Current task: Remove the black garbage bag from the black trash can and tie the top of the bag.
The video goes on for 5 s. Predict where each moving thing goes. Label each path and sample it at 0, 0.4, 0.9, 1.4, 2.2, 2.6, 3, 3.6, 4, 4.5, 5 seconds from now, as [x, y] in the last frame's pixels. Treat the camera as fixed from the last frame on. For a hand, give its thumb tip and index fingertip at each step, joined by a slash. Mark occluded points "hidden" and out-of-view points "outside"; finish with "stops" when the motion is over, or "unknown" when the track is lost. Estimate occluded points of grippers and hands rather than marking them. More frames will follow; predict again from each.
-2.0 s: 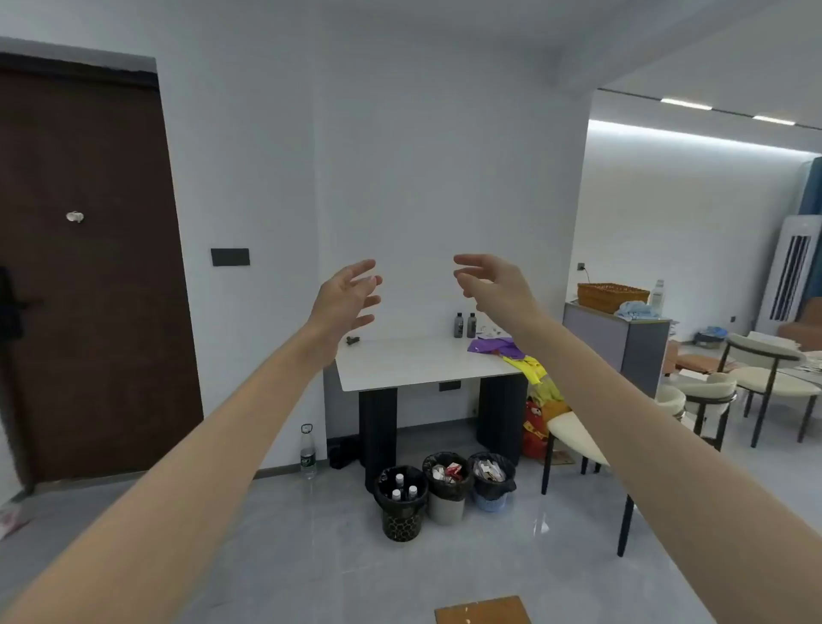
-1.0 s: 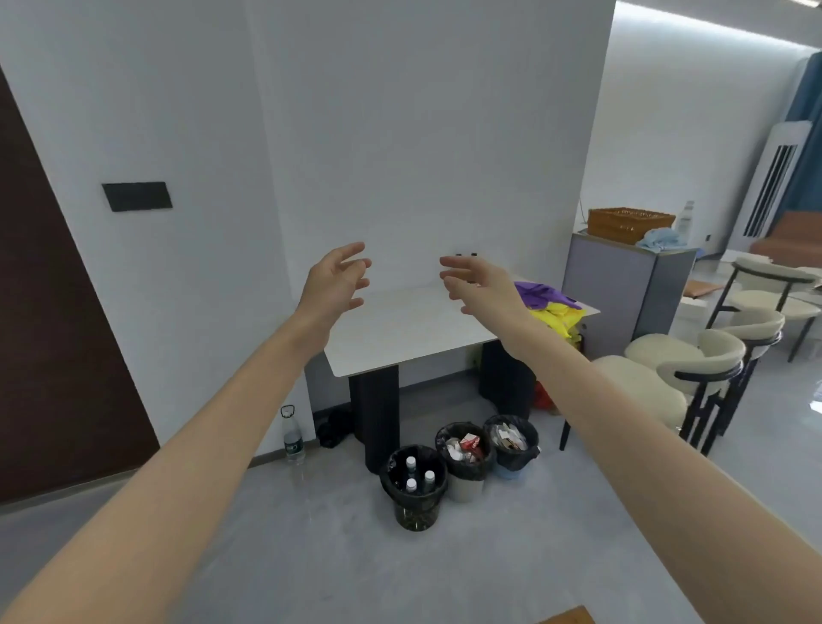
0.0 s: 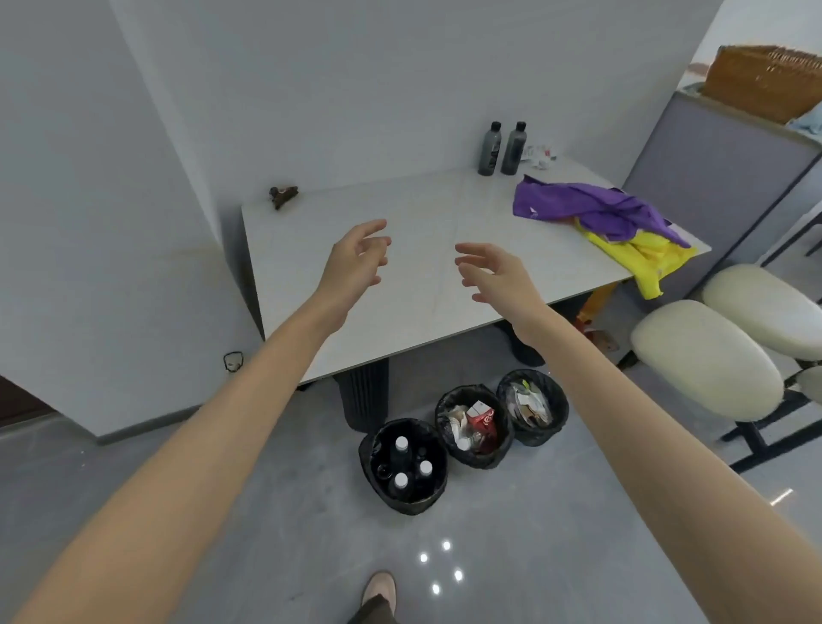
black garbage bag with bottles: [405, 464] [405, 464] [405, 464] [405, 464] [405, 464] [405, 464] [405, 464] [408, 464] [414, 471] [426, 494] [424, 491]
black trash can with gold rim: [406, 475] [406, 475] [406, 475] [406, 475] [406, 475] [406, 475] [406, 475] [411, 477] [421, 487] [437, 507] [439, 509]
left hand: [379, 240]/[385, 220] [389, 243]/[392, 231] [458, 314]/[458, 303] [433, 418]/[436, 409] [419, 448]/[417, 439] [438, 486]/[435, 474] [430, 514]/[414, 501] [412, 509]/[392, 506] [417, 506]/[395, 509] [396, 531]/[391, 530] [396, 521]/[401, 524]
right hand: [463, 265]/[454, 247] [449, 255]/[440, 245] [497, 314]/[485, 313] [456, 414]/[447, 411] [453, 441]/[445, 435] [478, 464]/[469, 455] [474, 481]/[464, 471] [445, 489]/[434, 479] [447, 499]/[445, 496] [482, 478]/[478, 484] [473, 485]/[473, 492]

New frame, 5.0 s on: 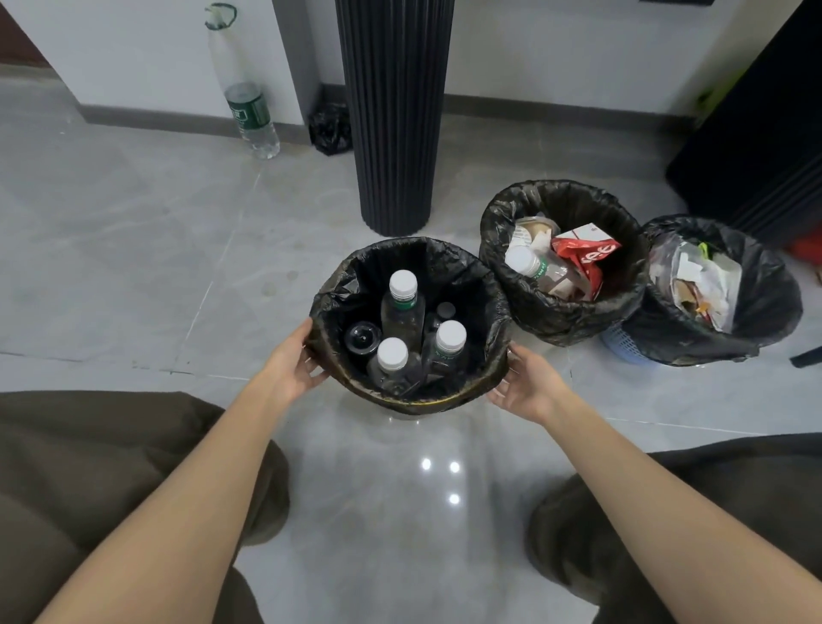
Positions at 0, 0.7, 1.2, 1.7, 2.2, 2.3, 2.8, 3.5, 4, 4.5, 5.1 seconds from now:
black garbage bag with bottles: [411, 327] [413, 318] [408, 310] [411, 305] [407, 309] [411, 306] [420, 287] [617, 179] [646, 395] [534, 435] [464, 426]
black trash can with gold rim: [411, 347] [413, 384] stops
left hand: [318, 319]/[323, 328] [329, 295]/[330, 284] [337, 246]/[303, 241] [344, 256]/[339, 269] [334, 268]/[299, 254] [335, 278]/[319, 281] [320, 175]/[342, 189] unknown
right hand: [501, 345]/[495, 354] [514, 285]/[507, 288] [506, 260]/[521, 248] [485, 250]/[491, 252] [480, 272]/[511, 263] [470, 297]/[506, 287] [535, 197]/[522, 210] unknown

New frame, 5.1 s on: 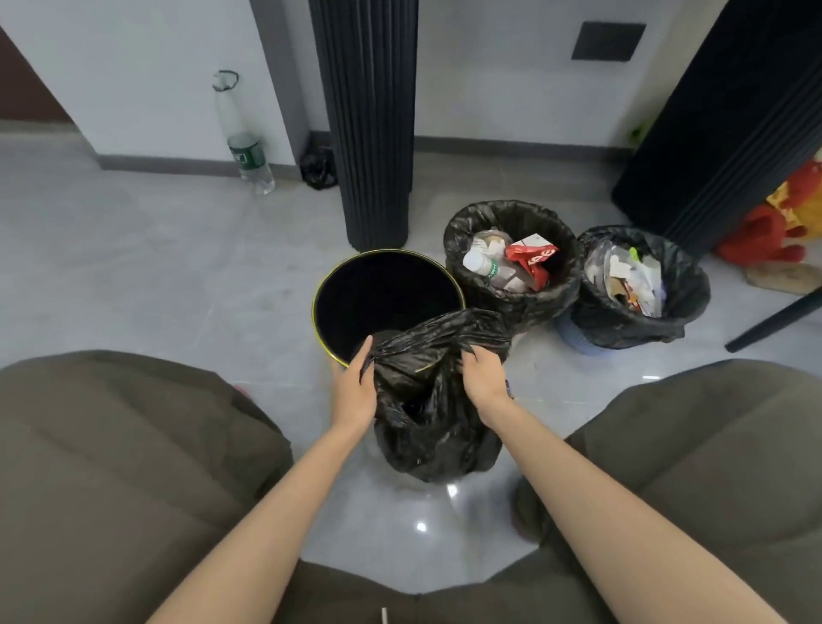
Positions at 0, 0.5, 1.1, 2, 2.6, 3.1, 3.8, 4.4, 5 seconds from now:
black garbage bag with bottles: [434, 399] [414, 381] [385, 319] [412, 345] [418, 363] [413, 384] [425, 388] [440, 393] [436, 399]
left hand: [370, 362]/[372, 334] [347, 321]/[344, 297] [331, 255]/[332, 237] [342, 300]/[357, 310] [363, 334]/[375, 335] [391, 332]/[401, 332] [408, 367]/[442, 313] [413, 337]/[404, 340] [367, 380]/[373, 333]
right hand: [465, 351]/[449, 358] [437, 326]/[447, 320] [412, 267]/[422, 266] [506, 305]/[483, 303] [479, 326]/[462, 325] [410, 368]/[422, 352] [456, 365]/[450, 359] [471, 346]/[473, 331] [467, 345]/[451, 343]

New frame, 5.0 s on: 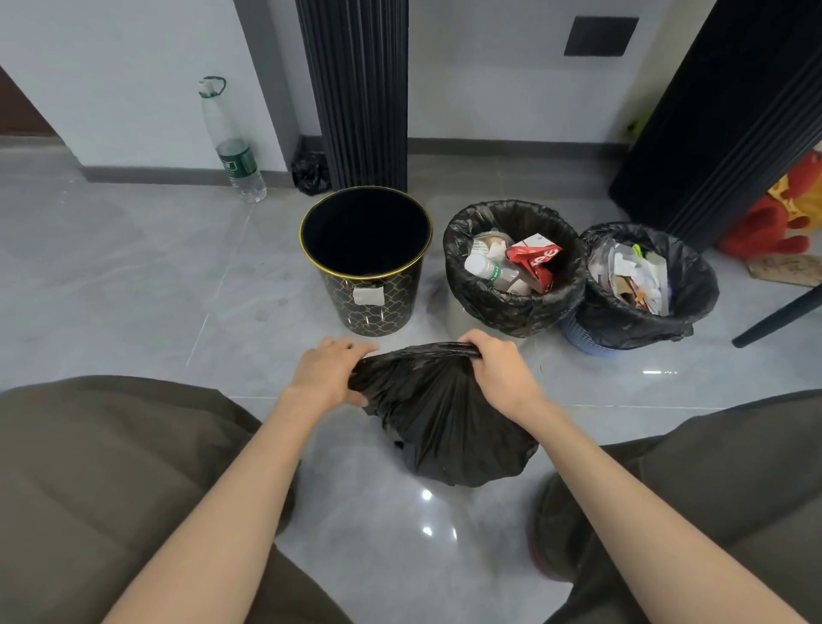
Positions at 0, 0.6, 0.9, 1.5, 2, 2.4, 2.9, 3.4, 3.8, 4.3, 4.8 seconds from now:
black garbage bag with bottles: [443, 412] [451, 433] [452, 430] [454, 420] [452, 422] [434, 419] [441, 408] [442, 424] [444, 417] stops
left hand: [371, 394]/[375, 344] [329, 348]/[352, 350] [344, 352]/[369, 347] [352, 331]/[366, 322] [367, 346]/[379, 349] [341, 334]/[354, 344] [434, 367]/[427, 353] [485, 404]/[463, 384] [465, 374]/[445, 390] [464, 386]/[447, 397] [419, 384]/[427, 363]
right hand: [474, 354]/[457, 352] [403, 393]/[418, 337] [374, 400]/[400, 346] [385, 376]/[378, 391] [379, 384]/[382, 398] [430, 432]/[429, 354] [498, 365]/[499, 366] [482, 353]/[474, 357] [490, 391]/[488, 347] [486, 356]/[467, 367] [499, 353]/[487, 365]

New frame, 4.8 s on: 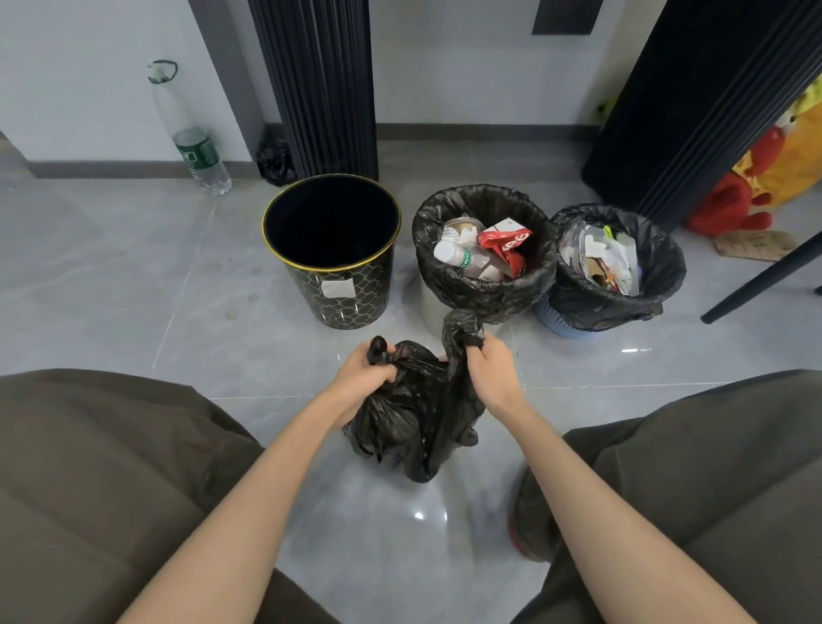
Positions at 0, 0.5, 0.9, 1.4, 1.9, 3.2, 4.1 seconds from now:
black garbage bag with bottles: [415, 409] [424, 419] [410, 420] [409, 429] [411, 435] stops
left hand: [389, 377]/[397, 355] [359, 342]/[368, 353] [357, 330]/[364, 344] [393, 359]/[405, 357] [420, 358]/[409, 354] [409, 361]/[408, 387] [390, 375]/[397, 382]
right hand: [469, 341]/[458, 354] [465, 332]/[468, 344] [460, 342]/[464, 348] [442, 380]/[438, 367] [424, 363]/[428, 364] [421, 379]/[404, 380] [435, 374]/[426, 385]

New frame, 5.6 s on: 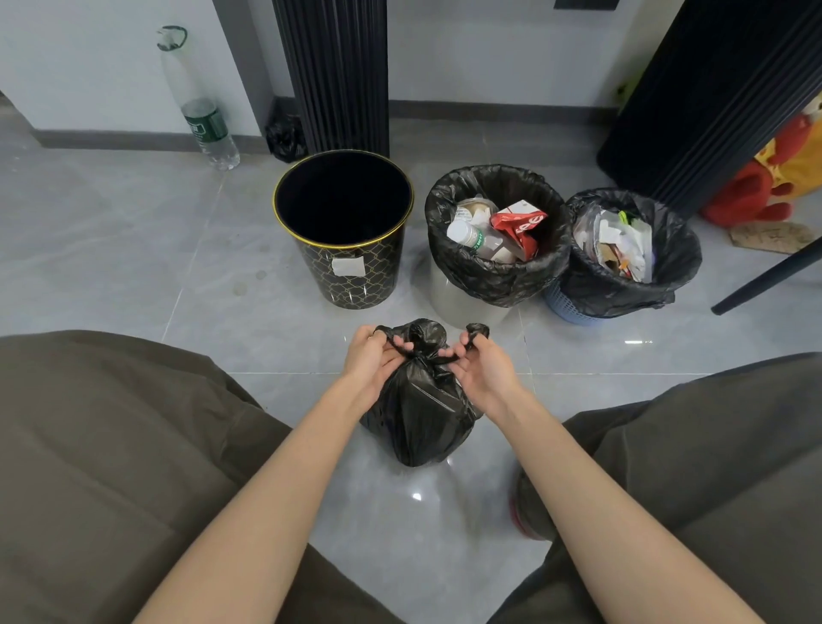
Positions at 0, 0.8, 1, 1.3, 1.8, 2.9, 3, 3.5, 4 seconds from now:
left hand: [384, 340]/[387, 337] [400, 343]/[412, 348] [385, 344]/[420, 348] [413, 370]/[420, 369] [377, 355]/[390, 361] [419, 346]/[438, 353] [420, 347]/[439, 355] [408, 348]/[423, 356] [408, 348]/[408, 365]
right hand: [466, 338]/[463, 341] [462, 329]/[433, 342] [456, 335]/[437, 342] [432, 363]/[430, 358] [466, 355]/[459, 378] [449, 339]/[439, 341] [443, 336]/[433, 344] [448, 336]/[453, 344] [424, 353]/[425, 360]

